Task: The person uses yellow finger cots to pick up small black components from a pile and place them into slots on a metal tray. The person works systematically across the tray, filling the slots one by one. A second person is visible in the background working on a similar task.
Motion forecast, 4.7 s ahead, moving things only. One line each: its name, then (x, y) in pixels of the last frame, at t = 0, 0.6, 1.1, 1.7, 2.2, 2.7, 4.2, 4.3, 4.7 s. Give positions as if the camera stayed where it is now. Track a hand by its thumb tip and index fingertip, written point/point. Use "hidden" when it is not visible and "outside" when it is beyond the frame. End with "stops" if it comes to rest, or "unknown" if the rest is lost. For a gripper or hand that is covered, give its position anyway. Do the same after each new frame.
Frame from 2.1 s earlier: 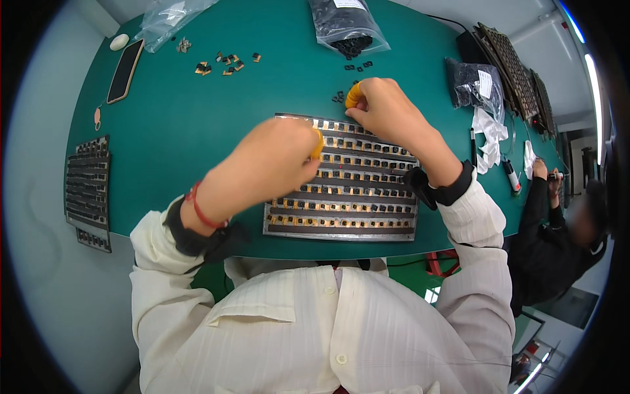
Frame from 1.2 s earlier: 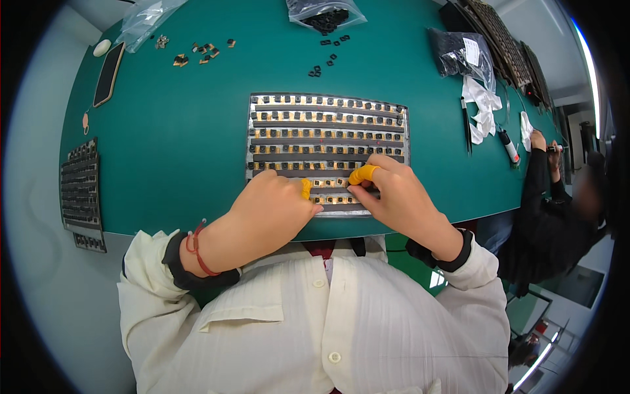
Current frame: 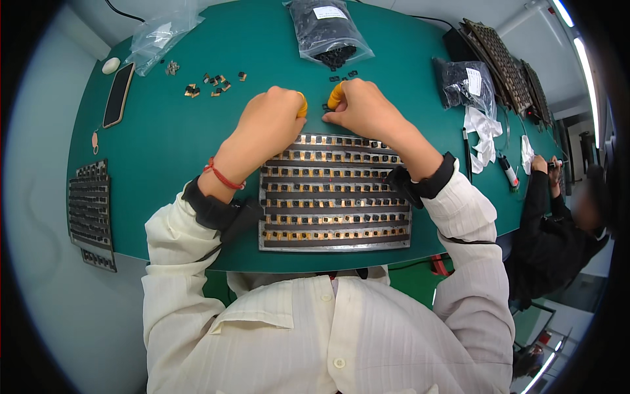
small black square component: (303, 117) (305, 118) (323, 210) (334, 234) hidden hidden hidden hidden hidden
small black square component: (326, 107) (336, 117) (335, 113) (351, 216) (346, 223) hidden hidden hidden hidden
small black square component: hidden (324, 106) (324, 106) (324, 106) (324, 106) (324, 106) (311, 120) (313, 124) (346, 213)
small black square component: hidden hidden hidden (339, 101) (339, 101) (339, 101) (342, 113) (343, 112) (373, 147)
left hand: (300, 118)/(294, 114) (300, 120)/(296, 113) (319, 214)/(315, 206) (322, 238)/(312, 238) (317, 252)/(316, 253) (319, 134)/(311, 122) (309, 122)/(302, 116) (311, 125)/(304, 120) (335, 223)/(330, 218)
right hand: (329, 117)/(337, 108) (344, 115)/(348, 109) (341, 115)/(344, 108) (358, 223)/(365, 217) (348, 234)/(361, 234) (347, 235)/(361, 235) (346, 114)/(348, 107) (348, 114)/(349, 108) (378, 148)/(380, 138)

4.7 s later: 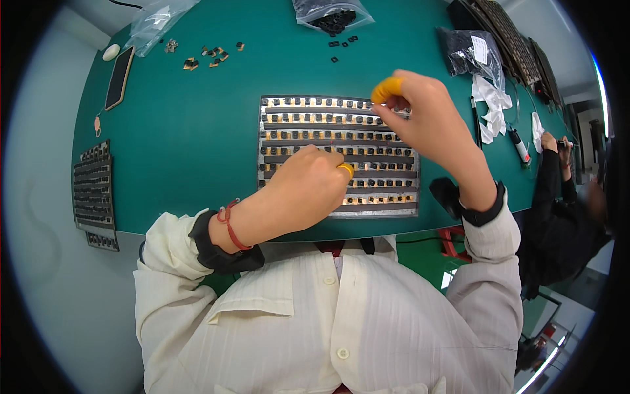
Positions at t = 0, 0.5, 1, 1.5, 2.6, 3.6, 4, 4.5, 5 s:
small black square component: (349, 178) (337, 175) (336, 197) hidden hidden hidden hidden hidden hidden
small black square component: (374, 103) (423, 196) (414, 202) (409, 201) hidden hidden hidden hidden hidden
pile of small black components: hidden hidden hidden hidden (344, 22) (340, 51) (305, 54) stops
small black square component: hidden hidden hidden hidden hidden hidden hidden (369, 84) (356, 86)
left hand: (339, 190)/(334, 185) (331, 182)/(325, 173) (327, 203)/(311, 194) (331, 186)/(319, 175) (347, 51)/(343, 33) (320, 55)/(328, 51) (278, 86)/(272, 82) (304, 83)/(293, 74) (272, 74)/(271, 66)
right hand: (382, 110)/(384, 99) (423, 201)/(426, 192) (414, 210)/(420, 203) (402, 220)/(418, 228) (429, 128)/(438, 132) (375, 54)/(374, 46) (330, 51)/(319, 44) (372, 86)/(377, 80) (362, 89)/(365, 83)

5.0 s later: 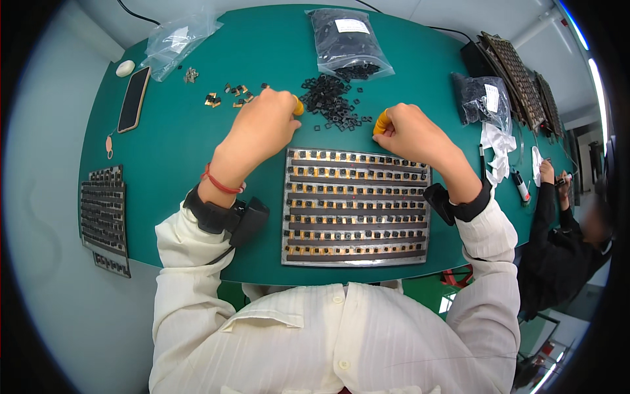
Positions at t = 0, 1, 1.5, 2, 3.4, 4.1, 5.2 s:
small black square component: hidden (307, 129) (306, 127) (304, 131) (286, 250) hidden hidden
small black square component: (374, 136) (375, 136) (373, 137) (377, 135) (411, 243) hidden hidden
left hand: (295, 120)/(293, 110) (302, 128)/(298, 117) (303, 128)/(300, 120) (300, 135)/(294, 129) (287, 261)/(259, 262) (326, 128)/(319, 115) (310, 127)/(314, 112)
right hand: (380, 139)/(382, 133) (381, 138)/(381, 129) (379, 140)/(379, 130) (381, 138)/(383, 128) (414, 251)/(419, 246) (416, 240)/(425, 240) (373, 132)/(373, 124)

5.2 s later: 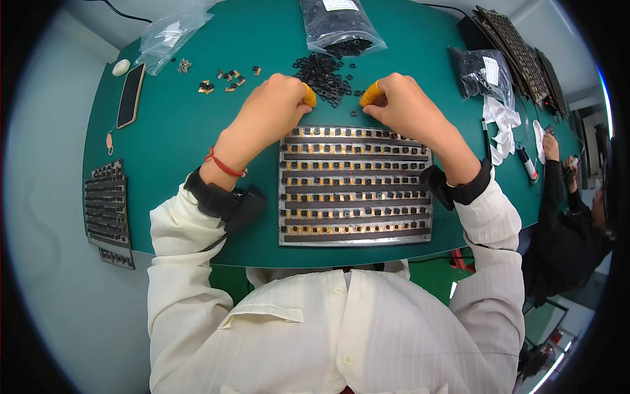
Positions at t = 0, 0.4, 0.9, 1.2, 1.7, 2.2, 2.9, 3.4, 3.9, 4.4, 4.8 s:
small black square component: (312, 106) (293, 130) (300, 229) (301, 232) (296, 232) hidden hidden hidden hidden hidden hidden
small black square component: (353, 113) (353, 110) (358, 119) (406, 206) (404, 227) (405, 227) hidden hidden hidden hidden hidden
small black square component: hidden hidden hidden hidden hidden hidden (297, 110) (299, 104) (306, 161) (310, 228) (303, 226)
small black square component: hidden hidden hidden hidden hidden hidden (359, 94) (363, 104) (364, 100) (402, 187) (399, 226)
left hand: (305, 107)/(308, 92) (295, 135)/(290, 126) (297, 234)/(294, 225) (300, 240)/(285, 237) (297, 241)/(273, 243) (289, 90)/(277, 78) (279, 97)/(272, 92) (298, 108)/(292, 103) (302, 166)/(297, 157) (307, 233)/(302, 226) (310, 247)/(279, 253)
right hand: (370, 109)/(369, 101) (356, 114)/(361, 107) (366, 123)/(367, 114) (411, 209)/(414, 198) (408, 232)/(415, 229) (403, 240)/(421, 244) (369, 98)/(370, 88) (372, 104)/(377, 96) (366, 102)/(368, 93) (408, 188)/(410, 179) (406, 231)/(409, 225)

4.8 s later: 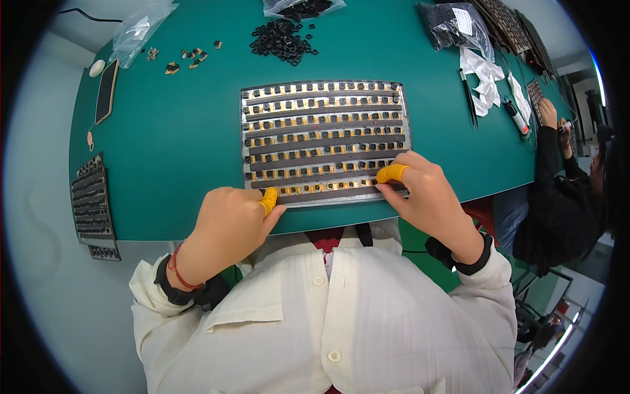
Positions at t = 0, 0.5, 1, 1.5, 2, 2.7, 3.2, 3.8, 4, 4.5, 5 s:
small black square component: hidden hidden hidden (267, 75) (268, 73) (291, 192) (284, 191) hidden hidden hidden hidden
small black square component: hidden hidden hidden (318, 60) (320, 61) (350, 93) (365, 184) (365, 186) hidden hidden hidden
left hand: (282, 212)/(251, 222) (259, 123)/(254, 111) (264, 69)/(261, 62) (248, 76)/(249, 66) (266, 76)/(261, 71) (289, 197)/(285, 189) (292, 215)/(267, 217) (263, 76)/(254, 65) (279, 69)/(267, 61) (252, 79)/(247, 69) (265, 73)/(258, 67)
right hand: (386, 187)/(388, 181) (367, 205)/(391, 213) (368, 118)/(376, 115) (324, 59)/(320, 52) (327, 63)/(329, 55) (357, 99)/(360, 87) (372, 190)/(379, 182) (359, 209)/(385, 210) (363, 171)/(382, 168) (305, 64)/(306, 55) (320, 68)/(318, 59)

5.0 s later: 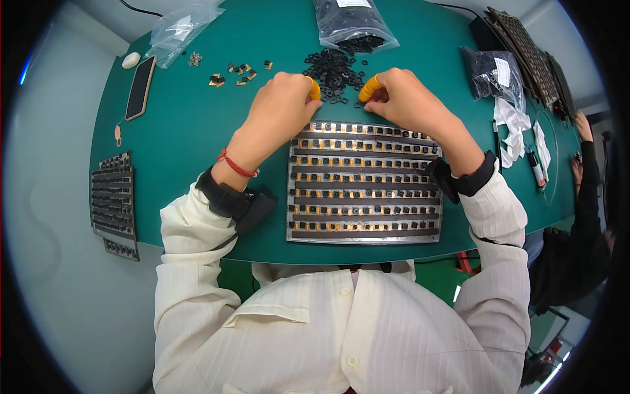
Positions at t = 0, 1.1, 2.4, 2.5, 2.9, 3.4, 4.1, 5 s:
small black square component: (319, 100) (335, 225) hidden hidden hidden hidden hidden hidden
small black square component: (360, 104) (395, 229) hidden hidden hidden hidden hidden hidden
small black square component: hidden hidden (314, 101) (309, 103) (302, 103) (320, 150) (350, 233) hidden
small black square component: hidden hidden hidden hidden (356, 109) (358, 106) (382, 218) (374, 226)
left hand: (313, 102)/(306, 94) (339, 244)/(321, 241) (312, 102)/(307, 94) (305, 103)/(300, 97) (299, 104)/(291, 99) (317, 153)/(311, 144) (349, 242)/(333, 236) (314, 88)/(308, 75)
right hand: (368, 107)/(366, 97) (400, 238)/(407, 231) (362, 107)/(365, 96) (350, 105)/(353, 92) (368, 96)/(369, 88) (362, 109)/(366, 100) (389, 222)/(397, 217) (377, 247)/(400, 244)

